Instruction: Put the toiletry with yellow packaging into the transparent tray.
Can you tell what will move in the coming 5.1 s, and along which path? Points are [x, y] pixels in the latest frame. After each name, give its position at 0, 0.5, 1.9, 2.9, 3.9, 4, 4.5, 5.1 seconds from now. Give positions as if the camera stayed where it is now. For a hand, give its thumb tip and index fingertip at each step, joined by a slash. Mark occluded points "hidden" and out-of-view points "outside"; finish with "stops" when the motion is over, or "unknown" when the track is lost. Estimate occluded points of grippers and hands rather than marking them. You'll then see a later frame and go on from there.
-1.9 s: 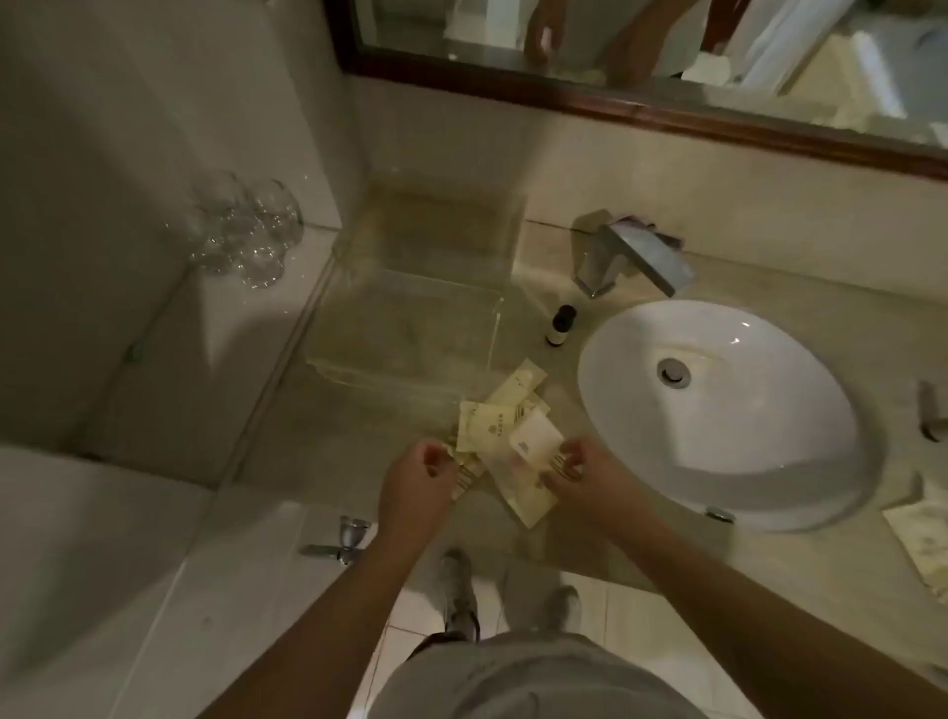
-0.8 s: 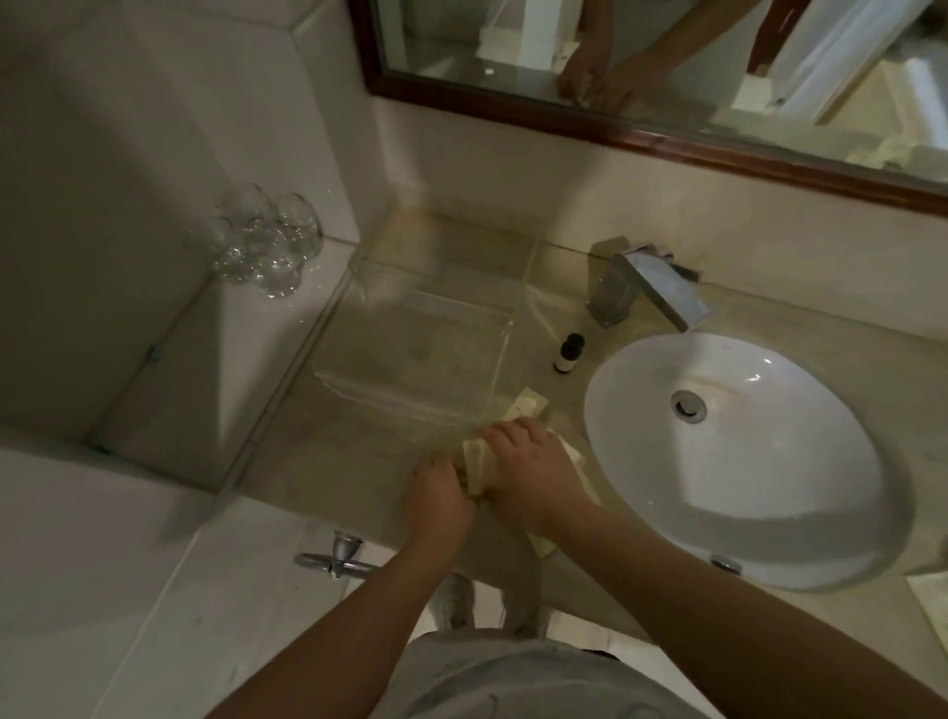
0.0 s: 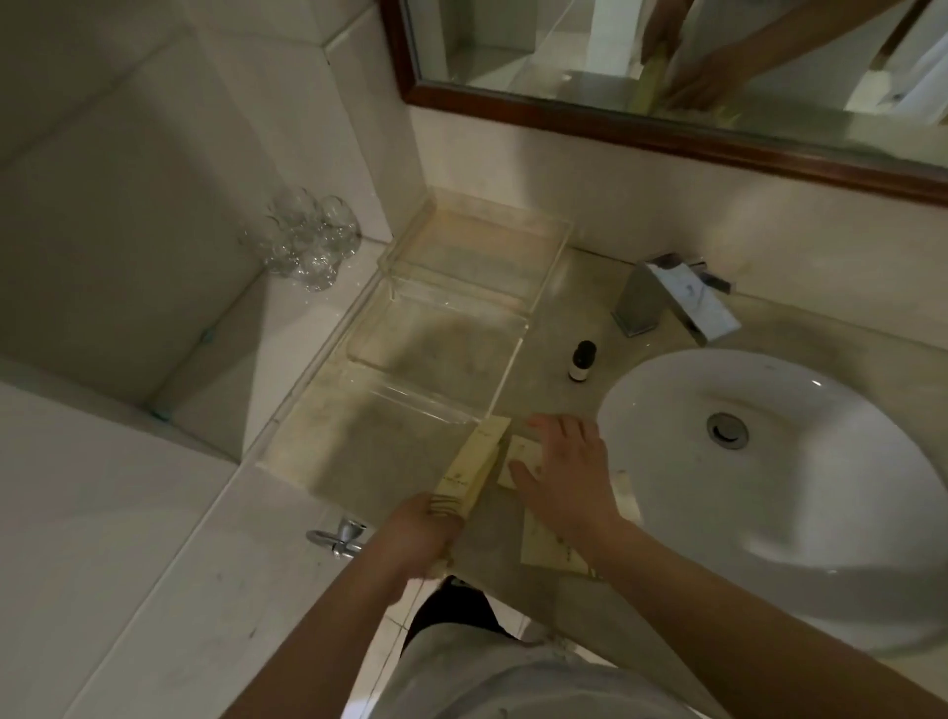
long yellow packet: [470, 467] [428, 377] [418, 350] [404, 365] stops
long yellow packet: hidden [448, 383] [490, 337] [415, 339] stops
small yellow sachet: [520, 461] [525, 465] [525, 465] [525, 465] [525, 465] [548, 464] [528, 468] [474, 413]
small yellow sachet: [554, 546] [554, 546] [554, 546] [554, 546] [554, 546] [554, 546] [538, 537] [481, 463]
left hand: [460, 519]/[464, 517] [416, 444]/[426, 430] [381, 339]/[408, 318] [401, 392]/[417, 377] [508, 447]/[525, 428] [531, 460]/[545, 428] [514, 472]/[511, 457] [461, 398]/[462, 400]
right hand: [514, 463]/[525, 428] [440, 392]/[423, 392] [480, 328]/[482, 321] [428, 334]/[422, 332] [569, 411]/[576, 406] [574, 458]/[586, 448] [554, 566]/[542, 511] [499, 446]/[505, 445]

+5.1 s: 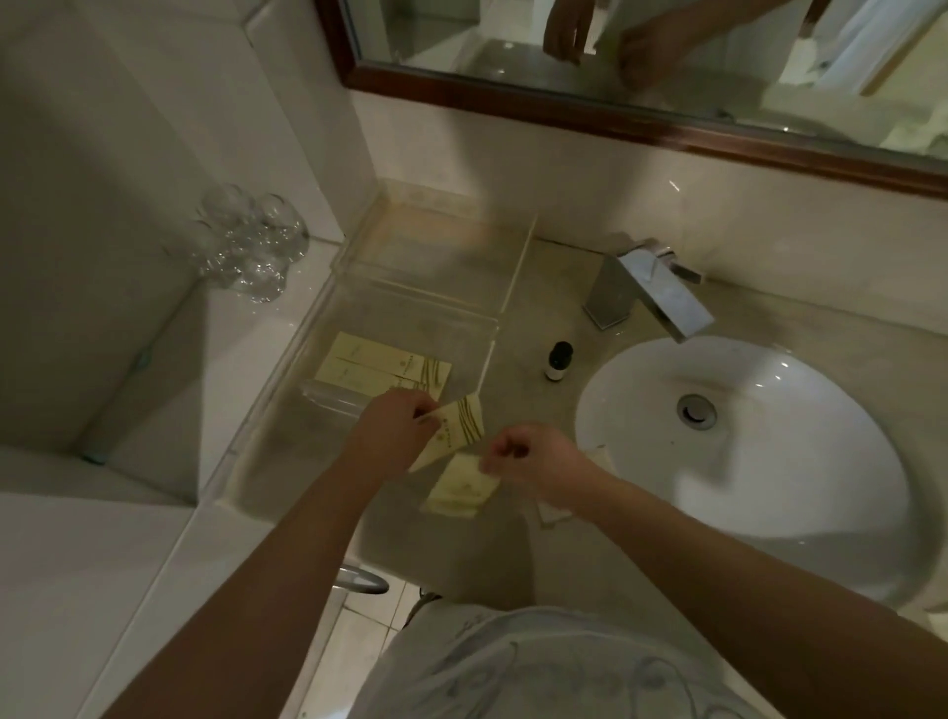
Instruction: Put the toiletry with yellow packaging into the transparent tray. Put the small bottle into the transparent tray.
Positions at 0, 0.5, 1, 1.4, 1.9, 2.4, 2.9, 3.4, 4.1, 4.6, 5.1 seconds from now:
small yellow sachet: [450, 428] [376, 375] [371, 331] [381, 329] [371, 325] stops
small yellow sachet: [464, 485] [426, 388] [435, 352] [408, 331] [434, 333] stops
translucent white sachet: [570, 497] [570, 497] [570, 497] [570, 497] [570, 497] [570, 497] [570, 497] [570, 497] [573, 477] [571, 471] [453, 400]
small black-capped bottle: [558, 360] [558, 360] [558, 360] [558, 360] [558, 360] [558, 360] [558, 360] [558, 360] [555, 359] [540, 361] [333, 332]
left hand: [436, 415]/[436, 415] [356, 357]/[361, 354] [350, 297]/[351, 293] [346, 302]/[350, 295] [376, 364]/[381, 342] [374, 375]/[382, 357] [364, 395]/[372, 383] [395, 412]/[408, 390] [565, 373]/[550, 344] [559, 376]/[541, 362] [347, 332]/[333, 323]
right hand: [481, 464]/[487, 463] [453, 357]/[448, 370] [442, 322]/[434, 309] [408, 322]/[388, 298] [399, 378]/[410, 348] [403, 382]/[407, 344] [399, 397]/[402, 369] [486, 402]/[487, 379] [563, 480]/[609, 450] [588, 471]/[594, 474] [471, 405]/[469, 388]

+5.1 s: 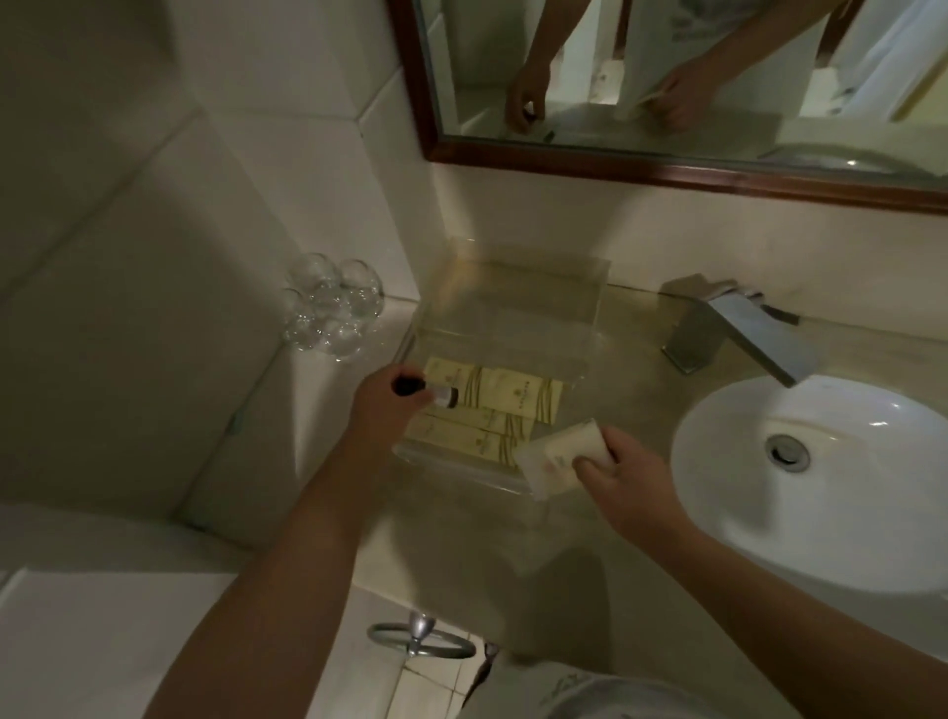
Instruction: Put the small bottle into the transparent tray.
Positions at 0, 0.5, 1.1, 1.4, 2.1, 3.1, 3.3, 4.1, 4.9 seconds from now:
translucent white sachet: [563, 458] [525, 417] [492, 430] [455, 434] [430, 435] hidden hidden hidden hidden
small black-capped bottle: [425, 390] [444, 395] [450, 398] [445, 400] [436, 397] stops
left hand: [441, 391]/[427, 381] [447, 400]/[436, 392] [440, 404]/[442, 385] [425, 402]/[436, 389] [439, 461]/[444, 442] [901, 603]/[908, 585] outside outside outside
right hand: [578, 461]/[576, 444] [548, 416]/[544, 401] [519, 422]/[519, 427] [487, 436]/[488, 446] [463, 428]/[475, 447] outside outside outside outside

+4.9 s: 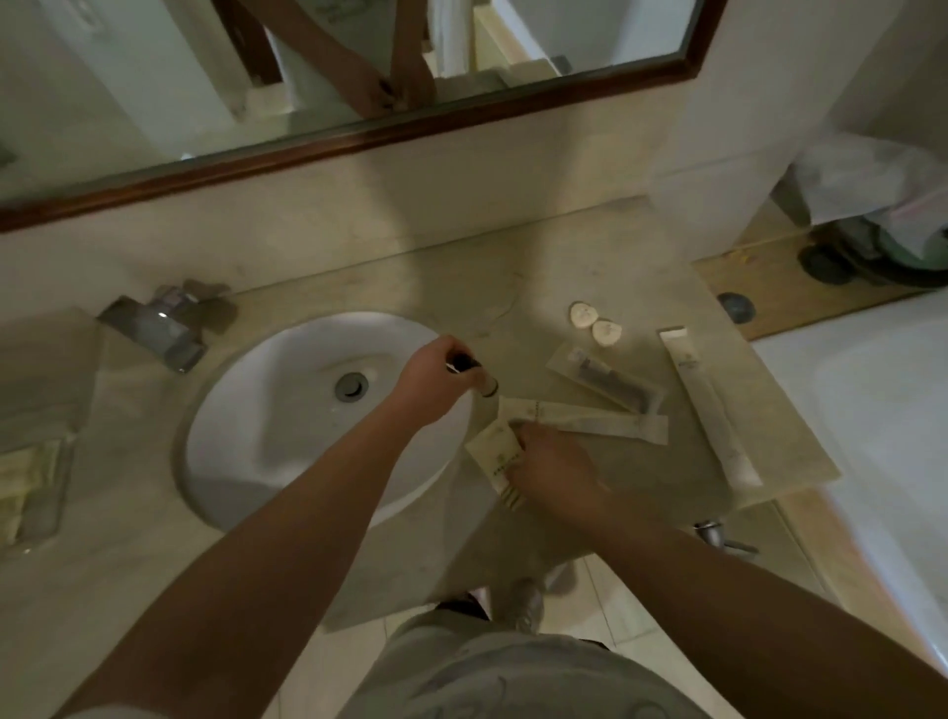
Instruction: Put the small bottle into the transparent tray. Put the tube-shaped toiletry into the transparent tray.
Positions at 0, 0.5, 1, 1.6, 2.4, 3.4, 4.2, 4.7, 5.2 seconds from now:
small black-capped bottle: [471, 374] [224, 445] outside outside outside stops
small yellow sachet: [499, 457] [303, 463] [30, 543] outside outside outside stops
left hand: [484, 371]/[470, 365] [203, 467]/[219, 446] outside outside outside outside [142, 480]/[153, 421] [483, 511]/[501, 470] [527, 432]/[533, 395]
right hand: [506, 460]/[506, 441] [322, 475]/[336, 468] [26, 547]/[24, 543] outside outside outside [246, 425]/[257, 463] [579, 505]/[607, 483] [572, 514]/[594, 496]

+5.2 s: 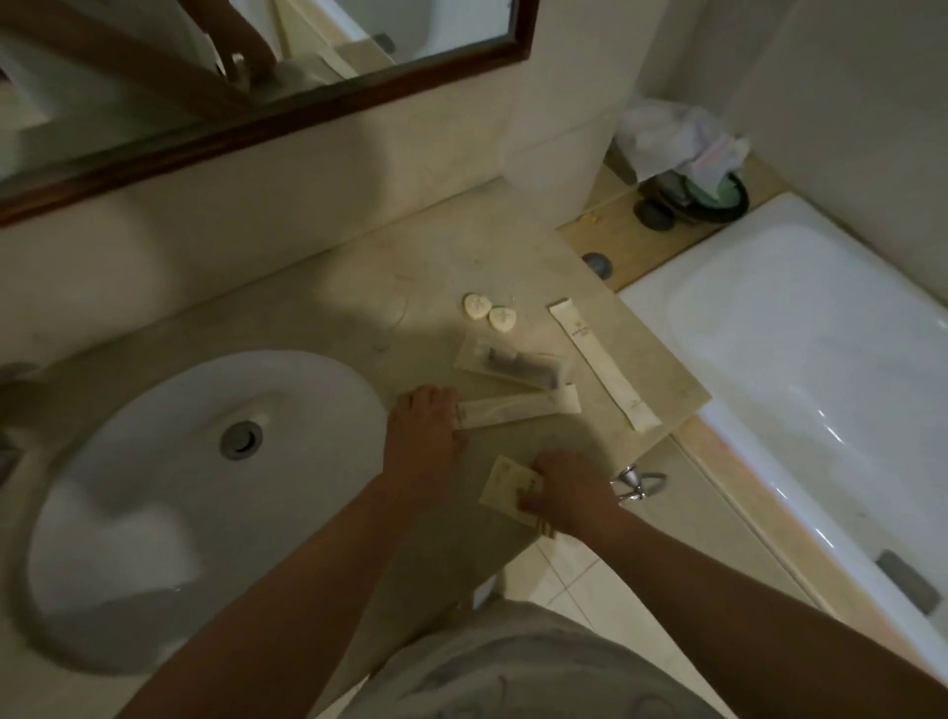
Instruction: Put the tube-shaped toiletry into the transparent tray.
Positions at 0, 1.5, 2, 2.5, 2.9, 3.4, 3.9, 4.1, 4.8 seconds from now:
small yellow sachet: [514, 491] outside outside outside outside stops
long white packet: [511, 408] outside outside outside outside outside outside outside outside
left hand: [458, 434]/[454, 395] outside outside outside outside outside outside outside outside
right hand: [518, 499]/[533, 474] outside outside outside outside outside outside outside outside

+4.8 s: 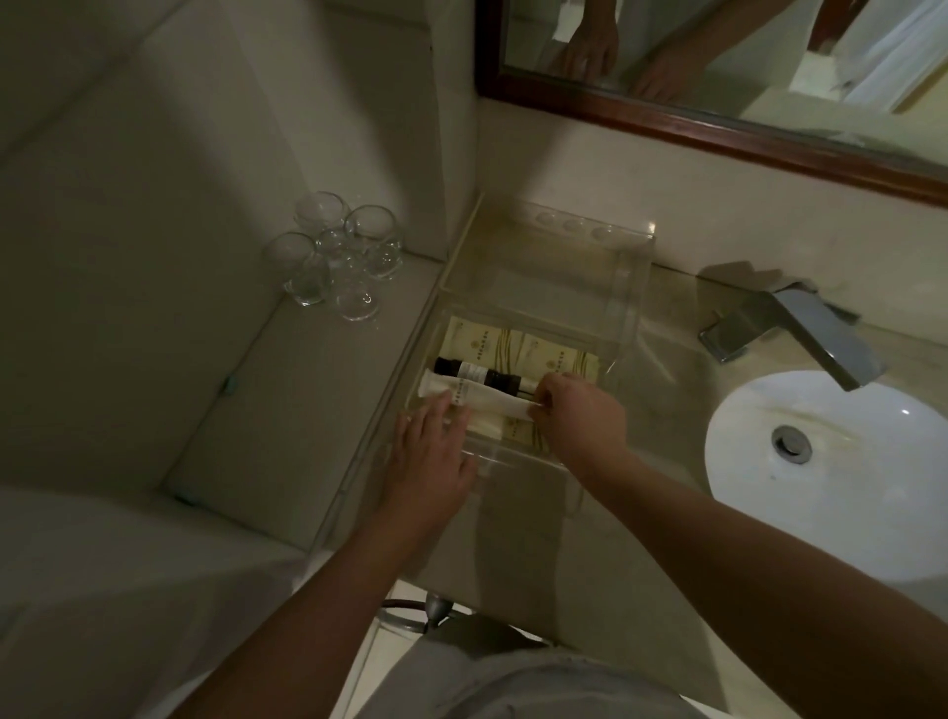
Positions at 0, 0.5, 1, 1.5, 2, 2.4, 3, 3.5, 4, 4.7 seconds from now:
long white packet: [486, 399] [488, 401] [464, 383] stops
long white packet: hidden hidden outside outside outside outside outside [803, 616] [618, 493] [477, 409]
razor in translucent wrapper: hidden hidden outside outside outside outside outside outside [592, 653] [429, 499]
left hand: [474, 450]/[465, 396] [480, 449]/[471, 399] [779, 562]/[768, 514] outside outside outside outside outside [559, 700]/[547, 695] [376, 503]/[381, 489]
right hand: [533, 402]/[541, 399] [540, 412]/[551, 402] [881, 566]/[912, 535] outside outside outside outside outside [682, 555]/[673, 539] [508, 431]/[510, 437]

